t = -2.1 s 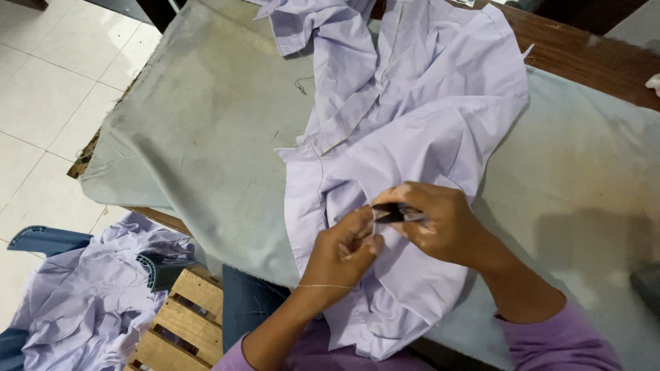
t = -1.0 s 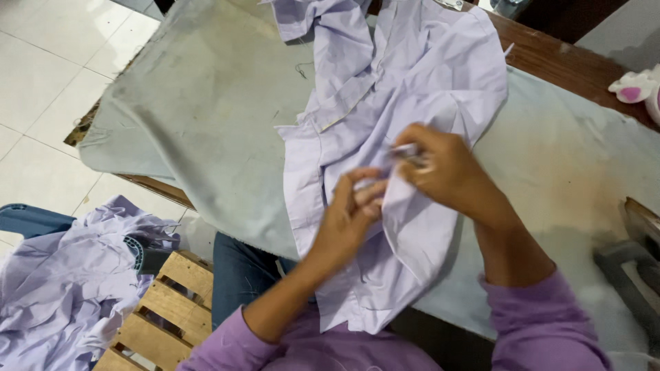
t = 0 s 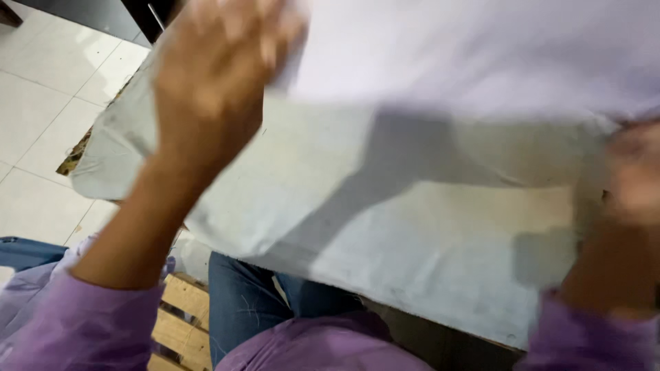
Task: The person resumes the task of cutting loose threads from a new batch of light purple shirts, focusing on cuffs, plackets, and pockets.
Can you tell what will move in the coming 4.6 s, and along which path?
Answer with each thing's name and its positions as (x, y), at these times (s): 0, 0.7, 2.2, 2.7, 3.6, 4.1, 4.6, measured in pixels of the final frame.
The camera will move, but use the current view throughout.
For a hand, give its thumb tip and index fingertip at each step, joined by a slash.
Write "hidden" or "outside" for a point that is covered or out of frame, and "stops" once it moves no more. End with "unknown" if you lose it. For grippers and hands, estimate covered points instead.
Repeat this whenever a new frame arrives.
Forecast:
light purple shirt: (464, 52) (360, 121) (358, 135) (359, 131) (359, 131) (362, 137) (375, 158)
black thread snips: hidden (529, 217) (449, 180) (450, 185) (449, 182) (456, 182) (523, 189)
left hand: (245, 51)/(265, 54) (251, 194)/(272, 191) (341, 122)/(344, 116) (323, 105)/(324, 104) (160, 353)/(166, 344) (193, 178)/(192, 176) (227, 240)/(232, 236)

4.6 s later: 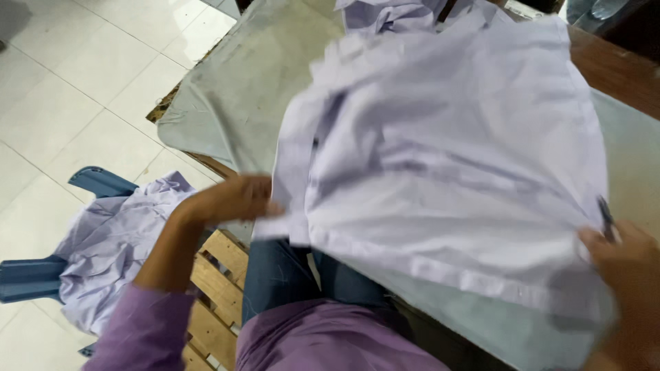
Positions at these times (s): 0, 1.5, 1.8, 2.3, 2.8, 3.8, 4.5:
light purple shirt: (443, 155) (451, 133) (450, 134) (438, 129) (460, 178) (434, 166) (434, 166)
black thread snips: (607, 222) outside outside (615, 57) (583, 119) (533, 212) (544, 205)
left hand: (284, 206)/(287, 204) (258, 158)/(261, 168) (277, 155)/(272, 168) (277, 142)/(278, 150) (266, 125)/(259, 139) (383, 186)/(396, 161) (395, 203)/(391, 200)
right hand: (582, 235)/(600, 246) outside (650, 169)/(635, 171) (582, 70)/(590, 71) unknown

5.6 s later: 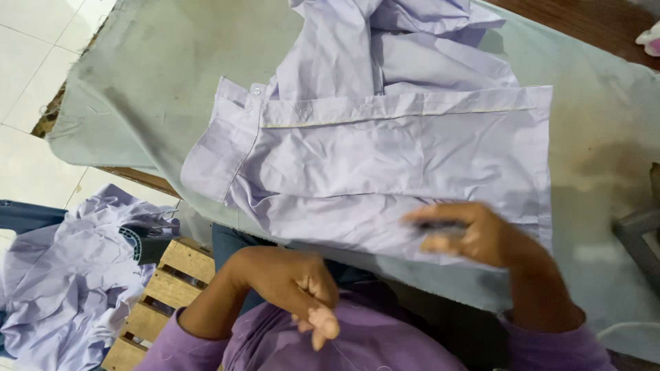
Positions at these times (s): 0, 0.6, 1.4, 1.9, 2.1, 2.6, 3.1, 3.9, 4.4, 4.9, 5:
light purple shirt: (382, 139) (382, 139) (382, 139) (392, 142) (387, 137) (389, 137) (387, 142) (386, 150) (408, 150) stops
black thread snips: (438, 226) (451, 208) (357, 147) (316, 114) (292, 113) (329, 117) (351, 105) (353, 171) (388, 257) (400, 253) (383, 255)
left hand: (330, 319)/(333, 331) (370, 211)/(369, 204) (368, 220)/(371, 211) (368, 220)/(375, 208) (364, 221)/(374, 208) (285, 125)/(290, 104) (245, 113)/(204, 70) (282, 229)/(287, 232) (327, 242)/(327, 223) (331, 244)/(343, 234) (335, 249)/(349, 237)
right hand: (422, 240)/(406, 220) (427, 210)/(433, 219) (349, 157)/(350, 154) (306, 121)/(309, 124) (306, 125)/(298, 108) (313, 134)/(316, 133) (332, 114)/(331, 118) (329, 182)/(333, 186) (366, 254)/(360, 258) (370, 250)/(366, 232) (357, 253)/(354, 232)

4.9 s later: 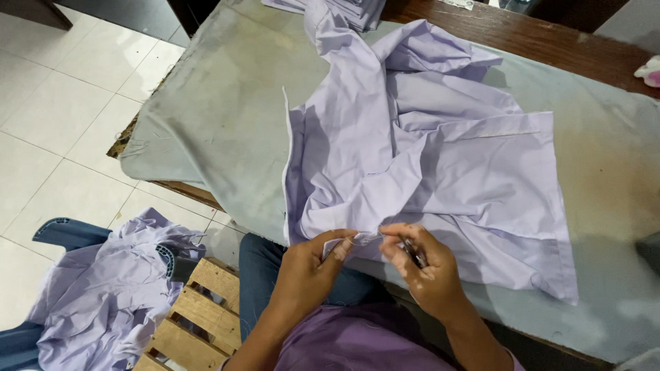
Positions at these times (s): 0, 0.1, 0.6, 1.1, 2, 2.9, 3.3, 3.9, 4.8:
black thread snips: (412, 253) (396, 254) (389, 278) (400, 251) (385, 246) (396, 283) (407, 250) (385, 248) (389, 261)
right hand: (384, 250)/(380, 234) (373, 253)/(369, 233) (369, 287)/(370, 284) (395, 257)/(398, 240) (375, 248)/(379, 239) (382, 292)/(374, 284) (390, 253)/(399, 242) (374, 252)/(386, 243) (369, 264)/(377, 248)

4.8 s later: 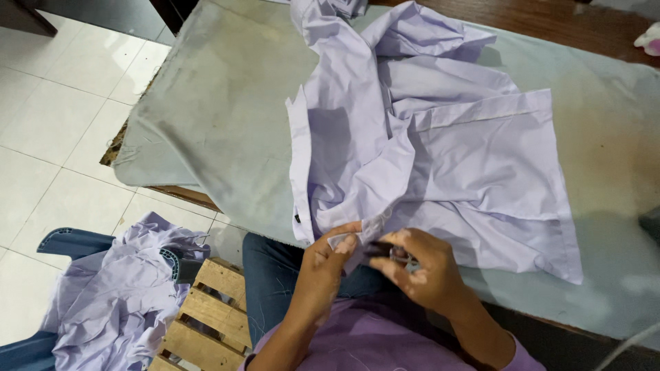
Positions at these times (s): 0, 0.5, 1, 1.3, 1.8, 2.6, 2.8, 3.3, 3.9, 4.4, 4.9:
black thread snips: (392, 253) (400, 291) (392, 264) (404, 236) (397, 291) (387, 231) (387, 231) (393, 234) (402, 234) (422, 230) (390, 291)
left hand: (355, 239)/(367, 226) (341, 224)/(352, 216) (344, 224)/(353, 211) (353, 229)/(361, 214) (352, 227)/(355, 210) (352, 231)/(356, 214) (353, 231)/(356, 214) (362, 235)/(369, 221) (363, 238)/(371, 229) (364, 234)/(368, 234) (358, 229)/(371, 223)
right hand: (372, 257)/(380, 241) (385, 295)/(398, 295) (378, 265)/(384, 268) (377, 237)/(385, 223) (376, 294)/(377, 299) (378, 234)/(382, 227) (380, 230)/(382, 228) (378, 232)/(372, 226) (374, 231)/(372, 224) (392, 230)/(384, 232) (374, 301)/(373, 286)

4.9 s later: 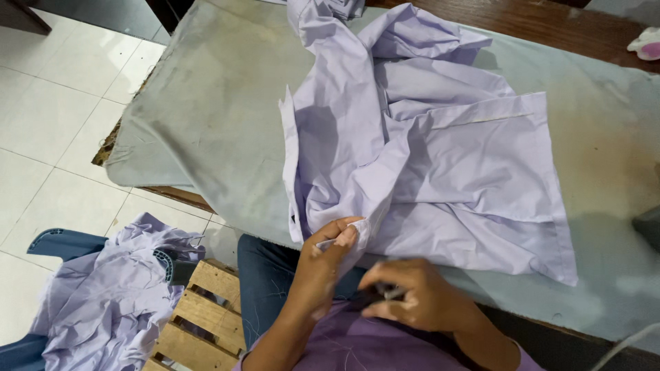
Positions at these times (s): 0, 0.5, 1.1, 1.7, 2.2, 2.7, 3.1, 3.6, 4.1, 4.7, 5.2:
black thread snips: (384, 293) (390, 236) (388, 250) (399, 242) (380, 267) (391, 225) (387, 266) (388, 245) (394, 244) (402, 249) (388, 249)
left hand: (352, 230)/(365, 224) (358, 237)/(372, 230) (352, 233)/(360, 224) (357, 240)/(369, 236) (345, 230)/(360, 225) (359, 243)/(367, 238) (351, 237)/(359, 231) (354, 246)/(364, 236) (350, 245)/(369, 231) (351, 258)/(376, 249) (356, 253)/(377, 238)
right hand: (368, 303)/(367, 288) (380, 240)/(385, 232) (380, 261)/(378, 258) (377, 246)/(375, 249) (352, 285)/(364, 271) (367, 229)/(366, 234) (367, 277)/(369, 264) (380, 247)/(386, 248) (381, 254)/(388, 257) (391, 255)/(411, 266) (377, 258)/(378, 238)

